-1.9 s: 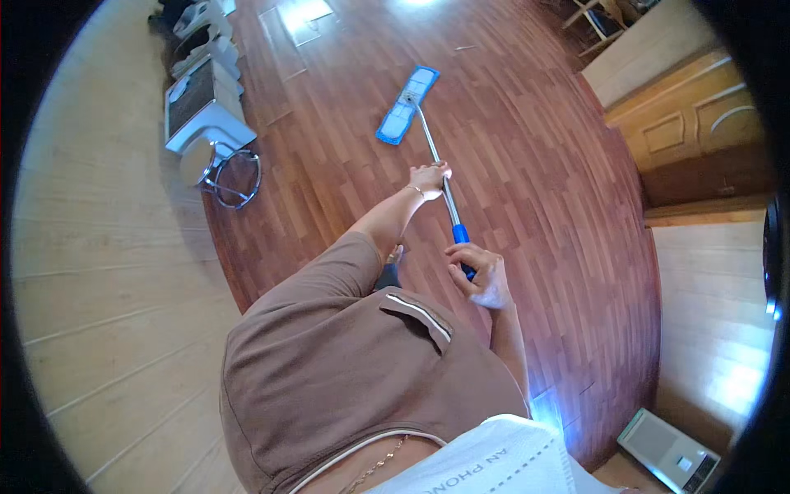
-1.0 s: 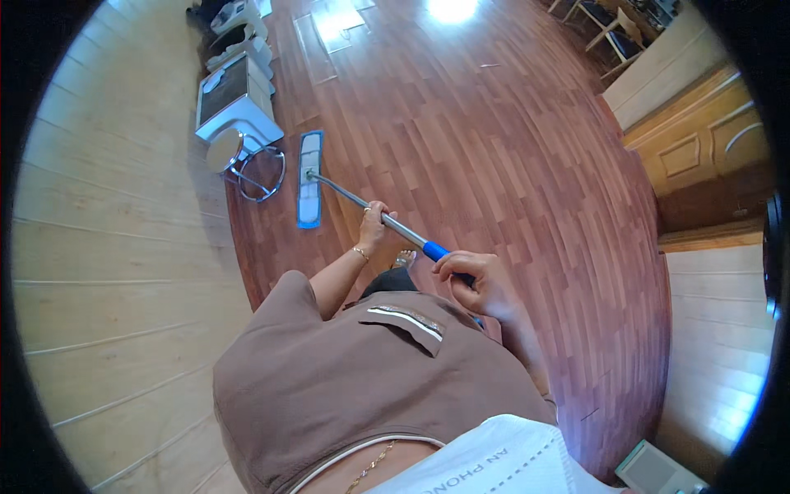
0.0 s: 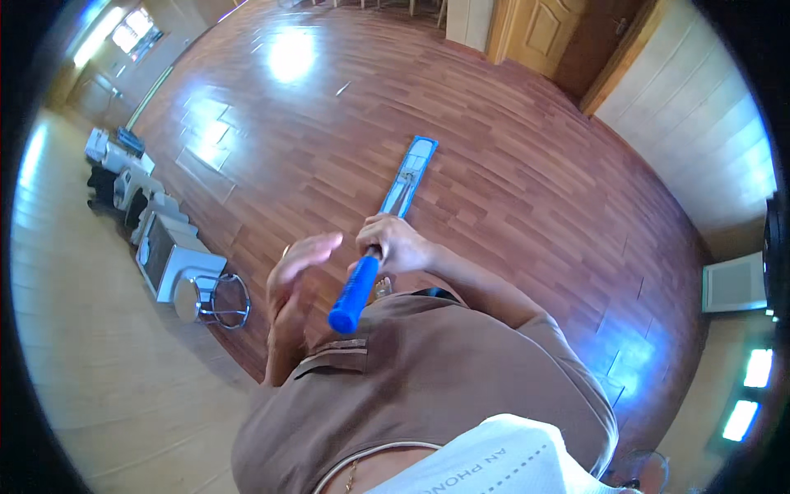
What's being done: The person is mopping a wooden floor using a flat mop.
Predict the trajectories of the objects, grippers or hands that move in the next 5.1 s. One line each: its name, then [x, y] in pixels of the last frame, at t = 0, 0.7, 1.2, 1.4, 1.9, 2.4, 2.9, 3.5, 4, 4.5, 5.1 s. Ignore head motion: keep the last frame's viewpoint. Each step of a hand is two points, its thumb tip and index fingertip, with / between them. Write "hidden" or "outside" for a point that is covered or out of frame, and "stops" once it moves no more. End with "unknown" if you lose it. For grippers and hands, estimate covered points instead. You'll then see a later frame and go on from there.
blue flat mop with metal handle: [395, 212] [372, 225] [476, 241] [515, 268] [543, 343] [515, 351] [449, 309] [329, 322] [399, 324] [549, 318] [587, 368]
left hand: [322, 303]/[323, 249] [330, 291]/[318, 284] [425, 300]/[432, 284] [460, 313]/[471, 298] [504, 348]/[508, 345] [482, 347]/[484, 351] [388, 399]/[387, 385] [323, 474]/[303, 448] [320, 460]/[318, 431] [524, 390]/[525, 378] [578, 380]/[579, 374]
right hand: [359, 272]/[376, 255] [368, 226]/[381, 221] [464, 235]/[476, 236] [503, 260]/[513, 264] [532, 334]/[539, 344] [506, 340]/[511, 352] [446, 293]/[457, 290] [340, 310]/[336, 304] [393, 307]/[396, 299] [527, 300]/[531, 299] [569, 359]/[572, 361]

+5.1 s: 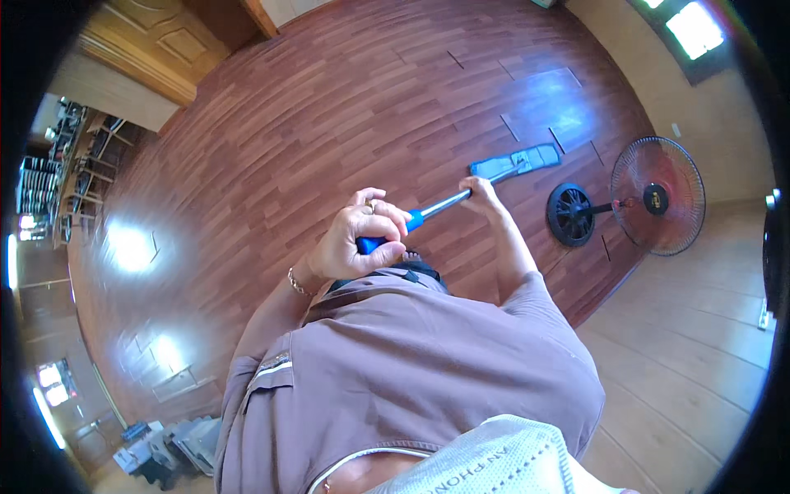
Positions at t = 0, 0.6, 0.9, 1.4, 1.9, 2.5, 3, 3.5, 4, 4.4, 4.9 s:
blue flat mop with metal handle: [457, 198] [421, 244] [405, 212] [372, 182] [352, 227] [370, 210] [352, 239] [316, 338] [326, 378] [323, 345] [383, 251]
left hand: [402, 254]/[397, 248] [340, 387]/[328, 357] [388, 318]/[355, 313] [420, 239]/[402, 260] [477, 235]/[468, 213] [377, 197]/[367, 198] [362, 215]/[358, 222] [324, 316]/[324, 317] [329, 366]/[329, 364] [331, 331]/[329, 332] [395, 236]/[388, 235]
right hand: [461, 196]/[466, 194] [424, 246]/[435, 240] [402, 206]/[409, 198] [369, 180]/[373, 169] [368, 211]/[356, 200] [465, 235]/[463, 220] [485, 227]/[460, 211] [317, 307]/[325, 306] [323, 368]/[332, 356] [324, 323]/[335, 308] [487, 240]/[466, 241]

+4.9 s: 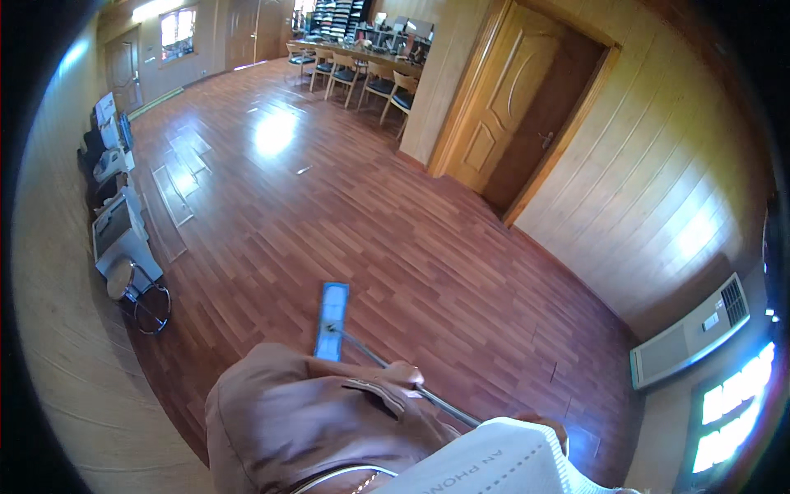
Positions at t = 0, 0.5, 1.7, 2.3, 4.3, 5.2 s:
blue flat mop with metal handle: [422, 391] [469, 455] [409, 339] [317, 337] [394, 336] [457, 331]
left hand: [416, 396]/[412, 389] [459, 464]/[466, 459] [403, 332]/[403, 332] [314, 334]/[312, 333] [394, 336]/[393, 330] [391, 355]/[408, 323]
right hand: [521, 442]/[510, 433] [514, 481]/[516, 474] [448, 397]/[450, 390] [386, 375]/[379, 363] [389, 404]/[390, 400] [394, 334]/[407, 329]

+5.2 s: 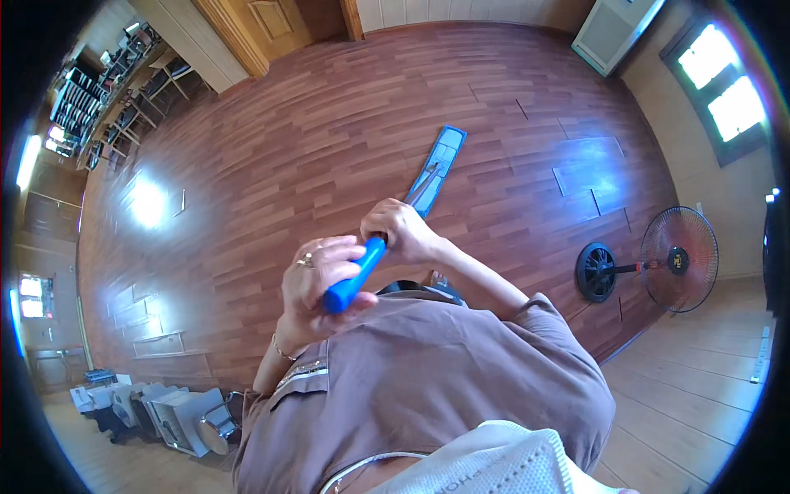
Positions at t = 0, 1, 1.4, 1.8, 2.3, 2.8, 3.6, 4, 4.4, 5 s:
blue flat mop with metal handle: [410, 204] [449, 215] [470, 270] [481, 311] [430, 301] [387, 263] [502, 302] [426, 292] [312, 287] [277, 343]
left hand: [379, 304]/[360, 269] [405, 275]/[408, 259] [395, 318]/[408, 299] [413, 342]/[430, 329] [364, 399]/[358, 375] [421, 432]/[406, 402] [504, 289]/[497, 280] [439, 280]/[432, 273] [332, 271]/[326, 271] [295, 329]/[292, 333]
right hand: [370, 252]/[374, 237] [437, 212]/[450, 215] [459, 265]/[468, 269] [476, 299]/[486, 308] [429, 295]/[438, 290] [382, 294]/[380, 276] [614, 423]/[614, 388] [570, 429]/[554, 366] [372, 341]/[369, 330] [315, 359]/[309, 356]

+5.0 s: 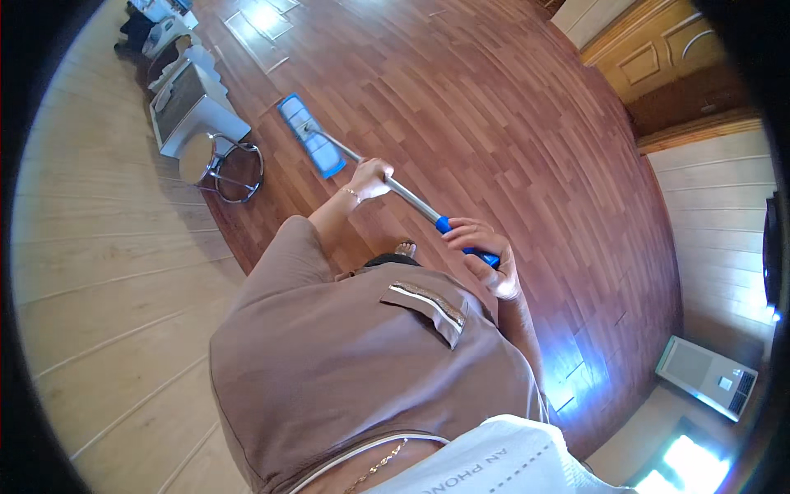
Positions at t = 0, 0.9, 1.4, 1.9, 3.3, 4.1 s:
blue flat mop with metal handle: [394, 184] [480, 263] [520, 297] [449, 229] [536, 375] [510, 361]
left hand: [388, 185]/[383, 184] [473, 251]/[458, 238] [495, 280]/[509, 269] [370, 366]/[409, 315] [556, 369]/[573, 378] [638, 318]/[634, 341]
right hand: [464, 262]/[457, 251] [501, 438]/[531, 411] [523, 415]/[548, 404] [417, 218]/[423, 209] [519, 341]/[513, 351] [487, 323]/[472, 327]

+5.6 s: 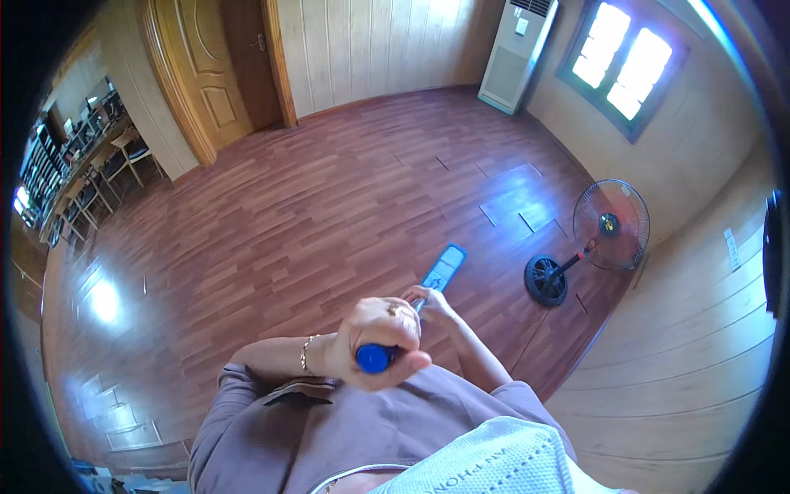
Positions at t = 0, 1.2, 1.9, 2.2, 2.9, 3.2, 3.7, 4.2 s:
blue flat mop with metal handle: [418, 304] [276, 353] [261, 360] [258, 351] [338, 314] [418, 322] [426, 330] [365, 344]
right hand: [405, 310]/[402, 299] [434, 375]/[427, 349] [541, 366]/[544, 339] [510, 339]/[509, 320] [485, 330]/[486, 315] [480, 333]/[487, 324] [550, 332]/[545, 325] [522, 330]/[495, 322]

